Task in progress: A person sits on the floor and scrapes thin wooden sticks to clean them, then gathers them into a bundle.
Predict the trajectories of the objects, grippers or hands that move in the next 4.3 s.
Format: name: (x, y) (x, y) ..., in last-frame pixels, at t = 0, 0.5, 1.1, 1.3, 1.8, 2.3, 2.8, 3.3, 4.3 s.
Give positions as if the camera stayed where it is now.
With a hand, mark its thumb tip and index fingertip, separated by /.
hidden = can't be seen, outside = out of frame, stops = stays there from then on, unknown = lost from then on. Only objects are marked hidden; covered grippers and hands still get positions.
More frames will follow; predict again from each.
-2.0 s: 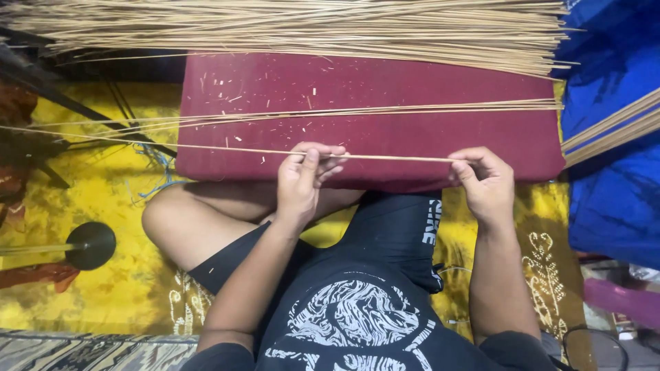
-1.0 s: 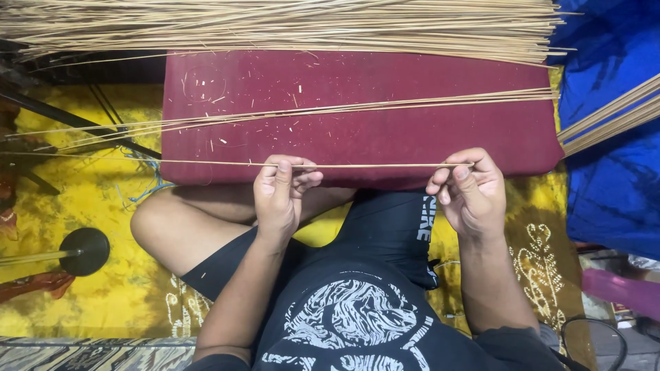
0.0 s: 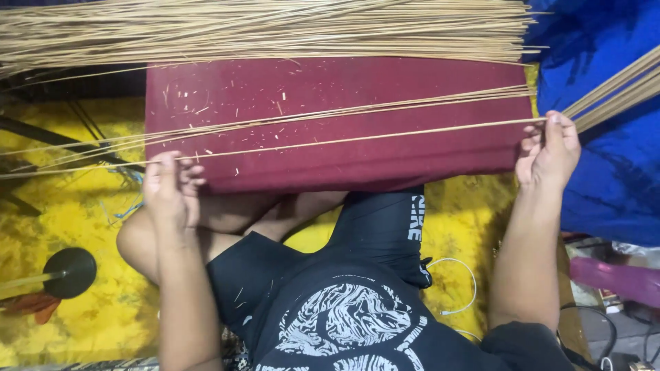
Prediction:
small bundle of thin wooden sticks: (273, 121) (273, 121) (273, 121) (273, 121) (273, 121) (290, 126) (291, 125) (292, 126) (289, 132)
left hand: (166, 158)/(172, 153) (112, 154)/(107, 147) (115, 153)/(117, 148) (114, 152)/(116, 147) (121, 170)/(99, 166) (241, 142)/(239, 126) (243, 140)/(244, 127) (246, 138)/(247, 127) (249, 140)/(247, 138)
right hand: (556, 116)/(554, 114) (552, 109)/(555, 101) (547, 111)/(549, 99) (546, 112)/(549, 96) (542, 116)/(549, 93) (530, 110)/(544, 84) (541, 108)/(555, 79) (535, 112)/(548, 82) (503, 106)/(498, 99)

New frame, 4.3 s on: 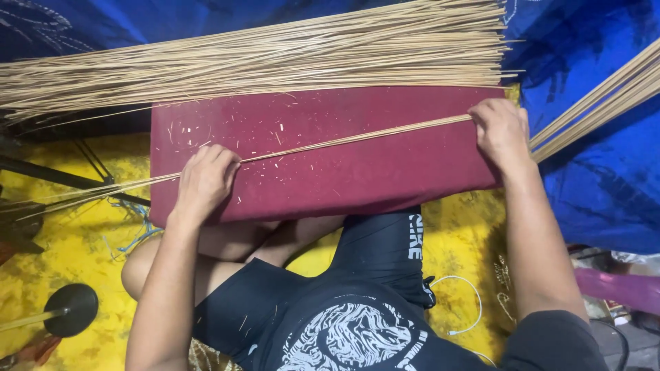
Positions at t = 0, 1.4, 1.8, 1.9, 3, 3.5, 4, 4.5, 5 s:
large pile of thin wooden sticks: (270, 59) (254, 60) (255, 70) (254, 72) (251, 61) (247, 57) (241, 60) (236, 59) (234, 55)
left hand: (238, 165)/(236, 163) (231, 88)/(233, 63) (265, 73)/(265, 68) (262, 72)/(261, 58) (287, 72)/(292, 61) (296, 92)/(293, 45) (285, 82)/(280, 47) (286, 81)/(282, 52) (258, 54)/(255, 34)
right hand: (479, 117)/(473, 110) (354, 66)/(349, 33) (341, 60)/(342, 54) (345, 52)/(341, 40) (335, 67)/(331, 56) (340, 61)/(330, 46) (351, 55)/(336, 44) (344, 69)/(334, 41) (353, 42)/(344, 22)

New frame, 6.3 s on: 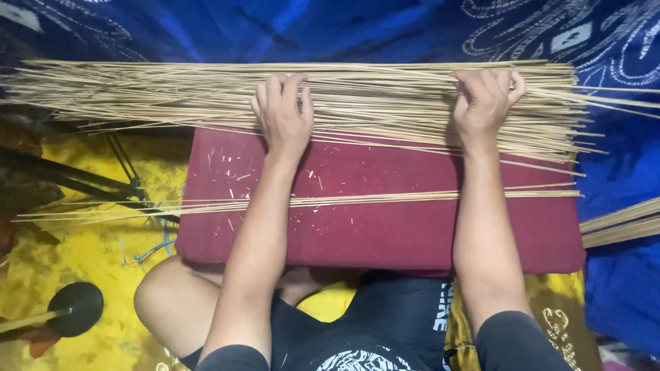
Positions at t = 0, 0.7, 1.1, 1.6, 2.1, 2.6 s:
left hand: (306, 89)/(305, 74) (319, 102)/(323, 92) (321, 111)/(320, 100) (323, 115)/(327, 107) (322, 112)/(312, 112) (328, 109)/(326, 102)
right hand: (472, 80)/(453, 74) (402, 97)/(397, 93) (382, 131)/(383, 101) (410, 93)/(415, 86) (397, 120)/(395, 117) (398, 115)/(393, 110)

